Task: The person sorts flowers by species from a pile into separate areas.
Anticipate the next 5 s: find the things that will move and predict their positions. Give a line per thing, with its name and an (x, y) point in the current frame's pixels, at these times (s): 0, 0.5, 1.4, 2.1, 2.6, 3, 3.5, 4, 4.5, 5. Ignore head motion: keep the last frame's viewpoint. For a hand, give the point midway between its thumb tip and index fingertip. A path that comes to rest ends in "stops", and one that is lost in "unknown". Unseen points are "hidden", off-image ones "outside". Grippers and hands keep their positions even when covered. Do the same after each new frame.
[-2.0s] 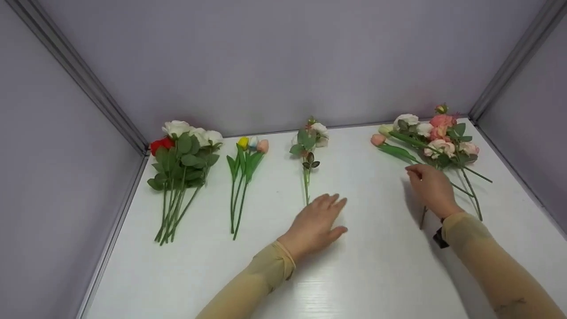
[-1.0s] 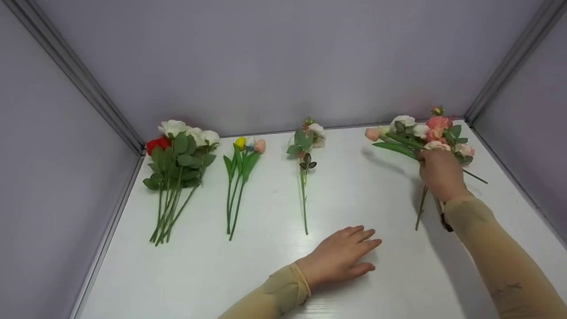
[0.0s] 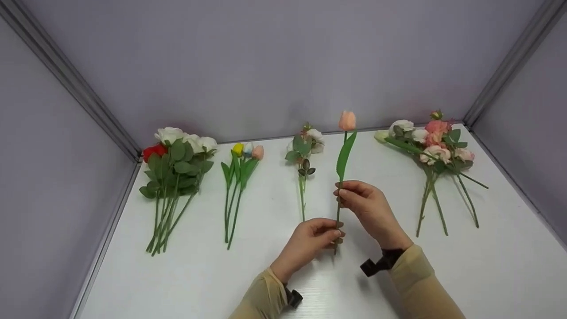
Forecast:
pink tulip: (341, 177) (338, 180) (337, 184) (239, 184) stops
cream white tulip: (423, 153) (423, 153) (423, 153) (423, 153) (423, 153) (423, 153) (423, 153) (421, 151) (332, 159) (281, 178)
left hand: (341, 227) (339, 232) (335, 229) (244, 210) (245, 209) (305, 220) (384, 267) (370, 255) (324, 189) (288, 184)
right hand: (339, 188) (335, 190) (333, 191) (336, 200) (354, 202) (423, 171) (470, 177) (456, 175) (370, 207) (313, 229)

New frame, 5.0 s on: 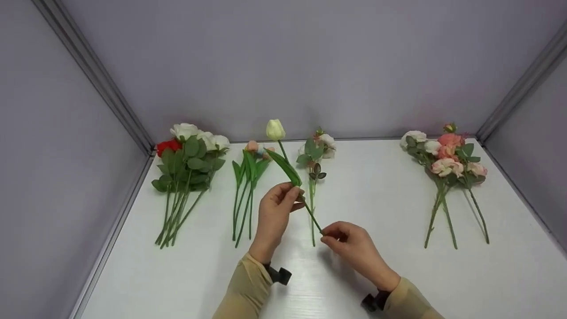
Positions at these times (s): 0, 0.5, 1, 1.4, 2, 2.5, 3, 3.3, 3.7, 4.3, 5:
cream white tulip: (296, 180) (309, 186) (312, 186) (315, 188) (321, 189) (291, 182) (250, 184) stops
left hand: (301, 187) (310, 195) (313, 199) (317, 202) (321, 205) (290, 195) (254, 187) (253, 188) (253, 186) (324, 203) (390, 280)
right hand: (322, 233) (317, 238) (315, 238) (315, 239) (317, 239) (320, 231) (327, 235) (331, 237) (353, 229) (433, 194) (435, 204)

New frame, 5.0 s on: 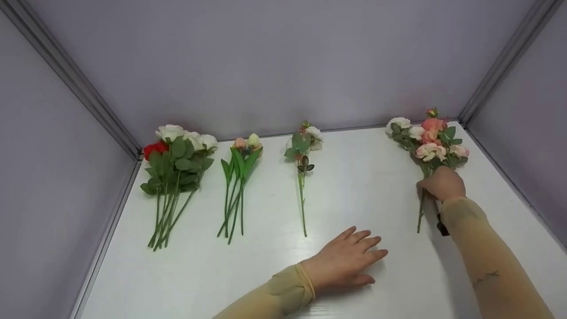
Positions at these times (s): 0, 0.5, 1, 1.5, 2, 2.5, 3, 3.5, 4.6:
coral peony stem: (447, 159) (447, 159) (447, 166) (452, 141) (324, 159) (299, 174) (299, 177) (299, 177) (328, 175)
left hand: (380, 264) (377, 260) (379, 263) (375, 245) (324, 181) (308, 185) stops
right hand: (420, 187) (428, 182) (455, 181) (449, 171) (338, 201) (312, 222) (308, 232) (307, 229) (328, 204)

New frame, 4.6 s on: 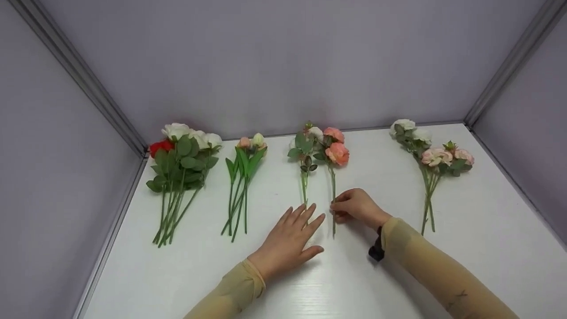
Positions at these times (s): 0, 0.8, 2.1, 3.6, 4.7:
pale pink peony stem: (435, 177) (436, 177) (367, 166) (343, 168) (326, 171)
right hand: (331, 204) (430, 178) (364, 171) (345, 185) (327, 178)

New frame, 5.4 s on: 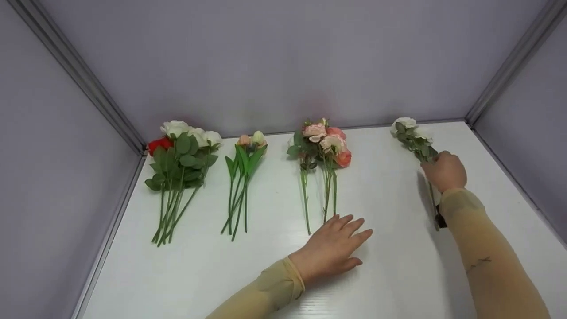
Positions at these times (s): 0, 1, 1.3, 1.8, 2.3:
white peony stem: (427, 164) (395, 149) (359, 148) (335, 158) (334, 161)
left hand: (365, 244) (361, 220) (348, 214) (337, 228) (335, 230)
right hand: (424, 162) (392, 155) (355, 166) (331, 175) (329, 180)

